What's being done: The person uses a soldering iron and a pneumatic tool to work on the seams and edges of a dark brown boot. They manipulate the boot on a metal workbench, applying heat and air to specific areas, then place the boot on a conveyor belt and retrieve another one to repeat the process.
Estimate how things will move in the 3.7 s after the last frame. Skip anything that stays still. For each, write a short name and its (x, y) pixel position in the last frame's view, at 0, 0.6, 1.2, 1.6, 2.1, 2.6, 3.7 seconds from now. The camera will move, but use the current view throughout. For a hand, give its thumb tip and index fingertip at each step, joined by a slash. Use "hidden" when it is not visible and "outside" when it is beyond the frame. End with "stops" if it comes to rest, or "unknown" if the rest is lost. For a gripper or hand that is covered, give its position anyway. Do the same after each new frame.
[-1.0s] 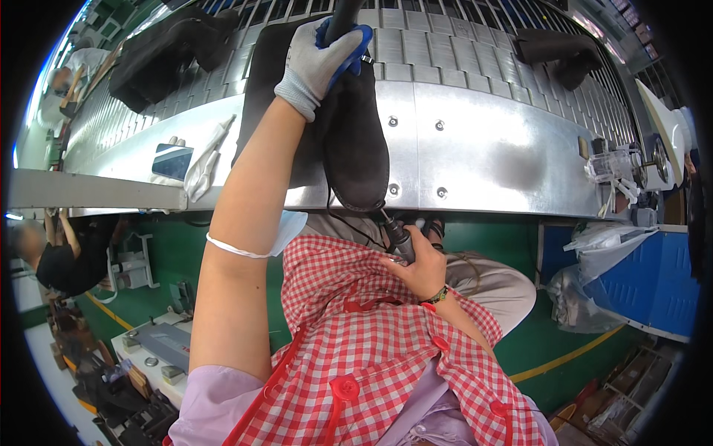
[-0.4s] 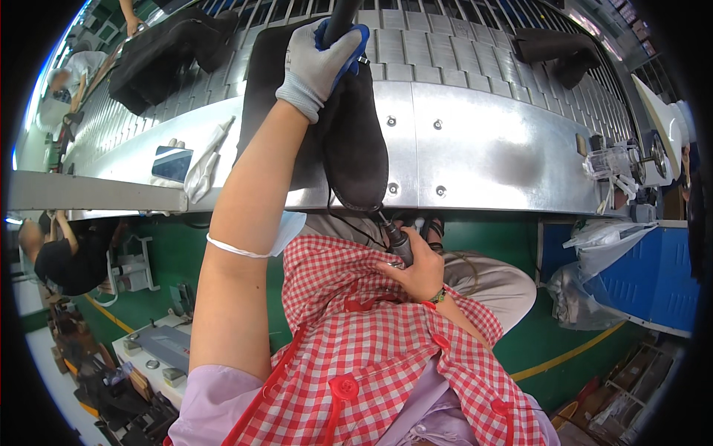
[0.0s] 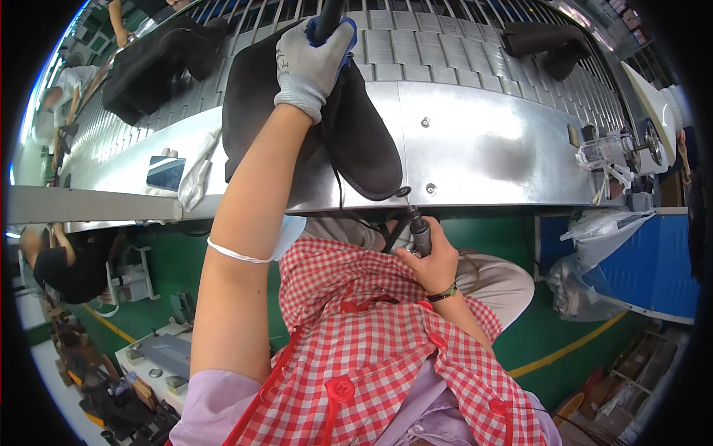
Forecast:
dark brown tall boot: (338, 117) (333, 118) (330, 121) (329, 130) (324, 130) (333, 126) (337, 129)
handheld pneumatic rotary tool: (419, 230) (404, 232) (405, 233) (426, 235) (424, 238) (415, 236) (403, 245)
black-handled tool with yellow end: (329, 20) (323, 21) (318, 22) (331, 28) (328, 9) (336, 1) (343, 1)
left hand: (351, 26)/(340, 44) (346, 26)/(336, 43) (342, 26)/(334, 44) (351, 31)/(326, 46) (341, 21)/(315, 38) (358, 14)/(327, 24) (361, 13)/(333, 22)
right hand: (396, 248)/(423, 220) (384, 253)/(411, 220) (382, 253)/(412, 222) (400, 255)/(430, 225) (398, 258)/(430, 225) (390, 255)/(423, 227) (379, 268)/(411, 232)

